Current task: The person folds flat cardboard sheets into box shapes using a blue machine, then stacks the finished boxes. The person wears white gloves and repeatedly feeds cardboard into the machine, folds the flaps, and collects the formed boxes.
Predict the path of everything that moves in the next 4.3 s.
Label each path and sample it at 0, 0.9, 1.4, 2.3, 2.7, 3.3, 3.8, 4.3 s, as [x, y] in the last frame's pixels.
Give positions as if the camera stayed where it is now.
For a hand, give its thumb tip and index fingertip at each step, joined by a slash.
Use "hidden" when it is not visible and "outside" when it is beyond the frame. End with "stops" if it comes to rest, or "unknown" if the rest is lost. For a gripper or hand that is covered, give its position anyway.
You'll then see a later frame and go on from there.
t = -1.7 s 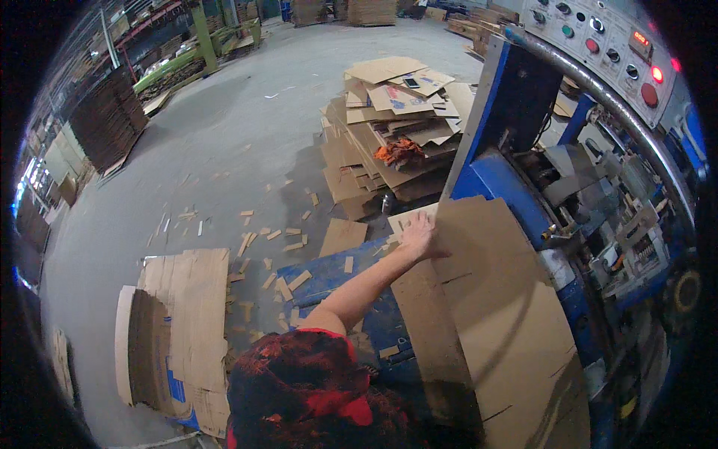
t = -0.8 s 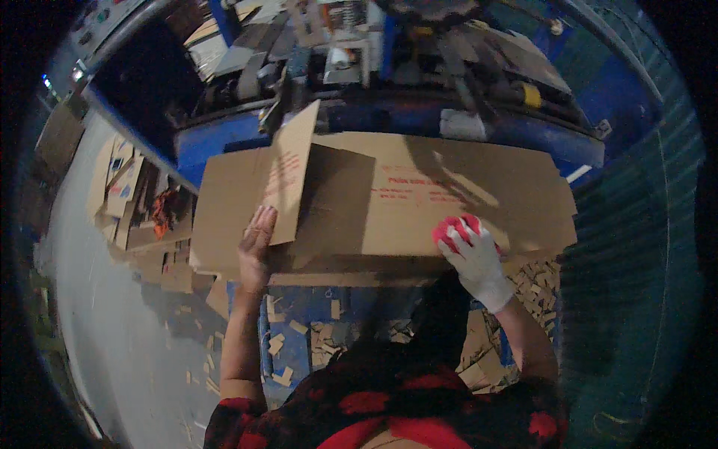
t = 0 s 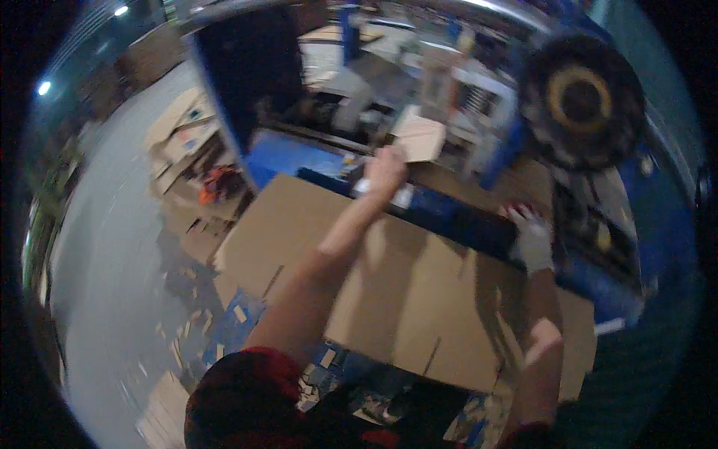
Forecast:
printed cardboard box blank: [409, 297] [389, 271] [397, 300] [472, 190] hidden hidden hidden hidden
printed cardboard box blank: hidden hidden hidden [422, 312] [437, 312] [430, 338] [373, 313] [389, 315]
left hand: [400, 166]/[400, 154] [254, 270]/[224, 252] [290, 293]/[291, 271] [382, 180]/[395, 155] [280, 216]/[275, 197] [232, 254]/[219, 244] [229, 314]/[226, 258] [296, 326]/[316, 306]
right hand: [520, 234]/[515, 212] [511, 385]/[534, 367] [445, 397]/[445, 374] [507, 239]/[499, 220] [534, 320]/[558, 303] [536, 424]/[547, 423] [422, 404]/[419, 381] [425, 405]/[419, 383]

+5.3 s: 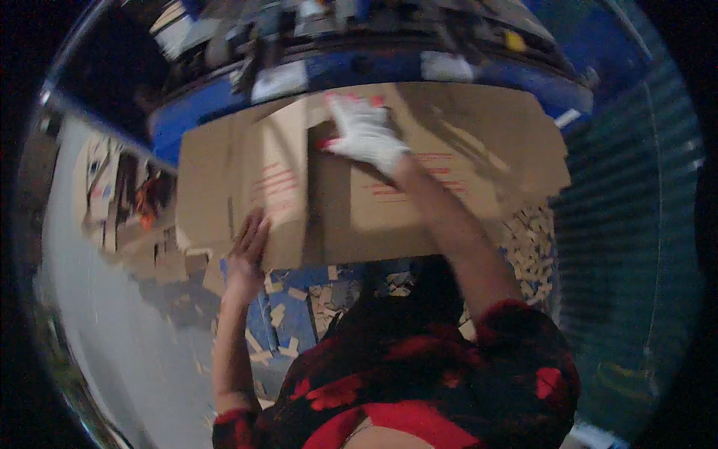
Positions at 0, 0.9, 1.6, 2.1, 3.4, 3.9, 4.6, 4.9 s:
printed cardboard box blank: [365, 185] [342, 184] [355, 184] [355, 184] [360, 45] hidden hidden hidden
small cardboard scrap: [331, 109] [343, 80] hidden hidden hidden hidden hidden hidden
printed cardboard box blank: [208, 185] [208, 185] [208, 185] [208, 185] [208, 185] [343, 169] [368, 165] [348, 165]
left hand: [261, 251]/[267, 221] [261, 255]/[265, 221] [272, 247]/[278, 214] [273, 244]/[276, 213] [280, 73]/[277, 64] [201, 230]/[185, 229] [187, 240]/[172, 223] [253, 245]/[233, 212]
right hand: [330, 146]/[337, 102] [348, 86]/[350, 83] [465, 180]/[477, 150] [465, 182]/[476, 151] [427, 69]/[410, 52] [519, 174]/[534, 150] [541, 215]/[562, 201] [434, 233]/[416, 218]

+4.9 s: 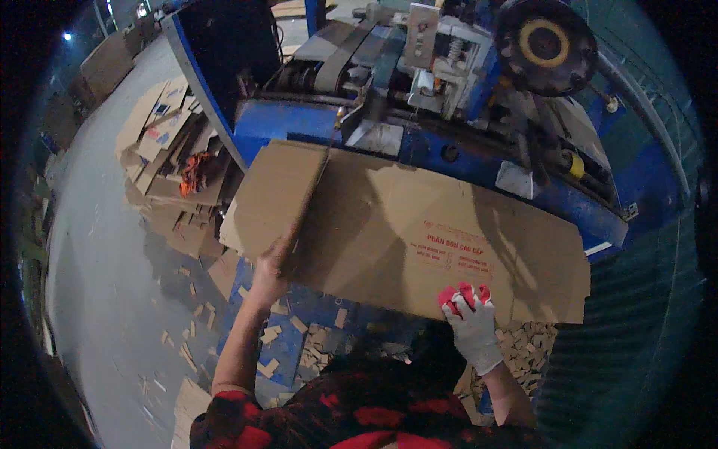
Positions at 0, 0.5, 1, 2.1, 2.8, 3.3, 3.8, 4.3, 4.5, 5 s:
printed cardboard box blank: [404, 236] [443, 200] [438, 185] hidden hidden hidden hidden hidden hidden hidden
printed cardboard box blank: hidden [418, 274] [418, 274] [446, 277] [423, 264] [385, 264] [406, 272] [441, 198] [449, 168] hidden
left hand: [298, 269]/[293, 233] [352, 205]/[365, 169] [353, 183]/[370, 157] [233, 235]/[219, 220] [236, 238]/[214, 216] [234, 261]/[233, 255] [323, 314]/[347, 289] [349, 221]/[356, 193] [362, 187]/[372, 161] [350, 169]/[352, 151]
right hand: [456, 321]/[447, 304] [486, 266]/[480, 254] [479, 254]/[474, 243] [515, 322]/[543, 308] [468, 343]/[500, 312] [478, 340]/[471, 318] [475, 341]/[470, 322] [496, 259]/[487, 238] [499, 226]/[488, 204] [520, 185]/[523, 161]

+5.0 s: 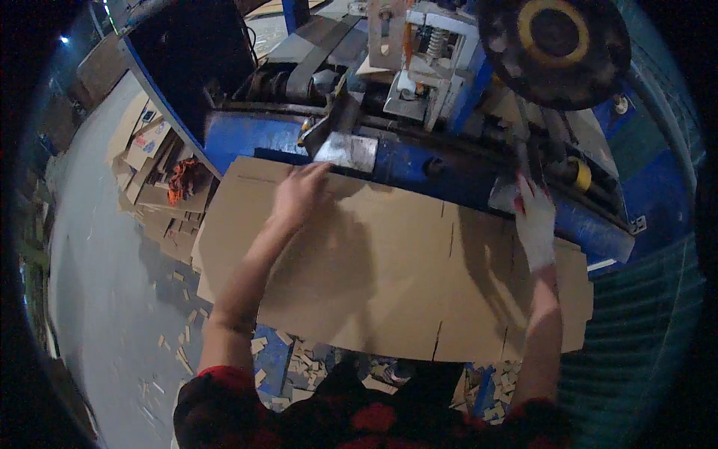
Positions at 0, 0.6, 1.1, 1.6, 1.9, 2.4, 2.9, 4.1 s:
printed cardboard box blank: [393, 269] [406, 312] [394, 286] [425, 218] [448, 160] hidden hidden hidden
printed cardboard box blank: hidden hidden hidden [404, 265] [404, 265] [404, 265] [398, 261] [394, 252]
left hand: [321, 188]/[323, 167] [214, 276]/[191, 257] [286, 304]/[284, 275] [319, 233]/[329, 203] [342, 158]/[357, 134] [275, 189]/[276, 167] [283, 216]/[266, 195] [250, 244]/[220, 229]
right hand: [518, 203]/[522, 175] [543, 379]/[558, 389] [440, 370]/[440, 351] [468, 300]/[461, 284] [475, 217]/[469, 197] [555, 253]/[560, 240] [594, 299]/[594, 302] [547, 333]/[552, 327]

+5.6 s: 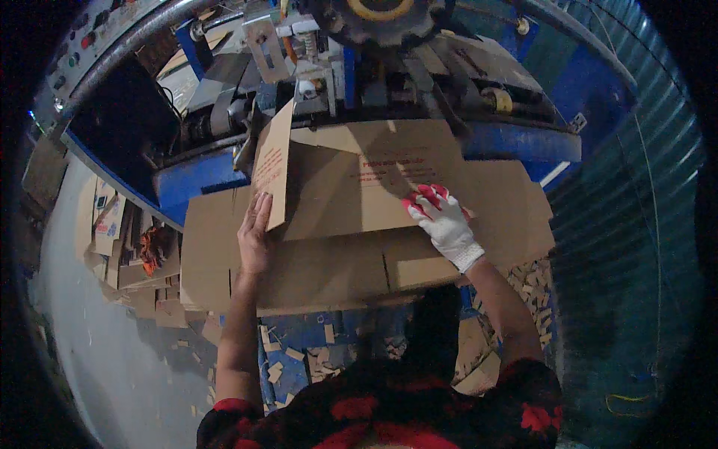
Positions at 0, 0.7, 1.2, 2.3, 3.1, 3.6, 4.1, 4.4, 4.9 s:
printed cardboard box blank: [365, 267] [365, 267] [346, 259] [356, 184] hidden hidden hidden hidden hidden
printed cardboard box blank: hidden hidden hidden [361, 268] [352, 239] [378, 265] [366, 260] [358, 197] [345, 108]
left hand: [273, 225]/[270, 196] [222, 251]/[200, 237] [215, 306]/[186, 308] [275, 229]/[268, 195] [204, 277]/[178, 267] [206, 307]/[175, 300] [275, 306]/[276, 280] [275, 247]/[275, 220] [282, 130]/[273, 115]
right hand: [430, 221]/[414, 208] [475, 192]/[486, 166] [526, 288]/[524, 279] [427, 226]/[415, 212] [489, 222]/[510, 197] [532, 286]/[538, 281] [436, 306]/[416, 294] [435, 243]/[415, 232] [414, 130]/[393, 112]

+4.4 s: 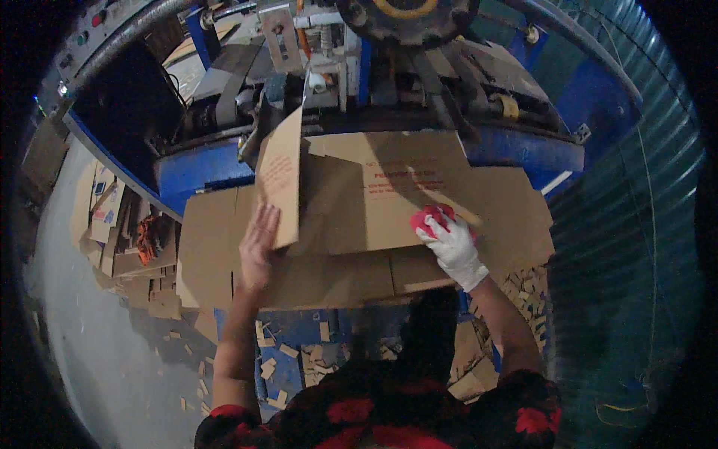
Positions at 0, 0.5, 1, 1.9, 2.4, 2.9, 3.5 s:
printed cardboard box blank: [365, 193] [354, 105] hidden hidden hidden hidden hidden
printed cardboard box blank: [365, 275] [365, 275] [347, 247] [366, 260] [361, 159] [330, 90] hidden
left hand: [276, 240]/[278, 213] [289, 123]/[280, 108] [215, 287]/[188, 285] [279, 299]/[278, 270] [289, 197]/[289, 167] [299, 126]/[294, 101] [133, 30]/[119, 22]
right hand: [438, 244]/[419, 231] [422, 130]/[402, 112] [497, 253]/[527, 229] [437, 310]/[418, 295] [432, 202]/[412, 189] [406, 144]/[405, 121] [406, 258]/[412, 228]

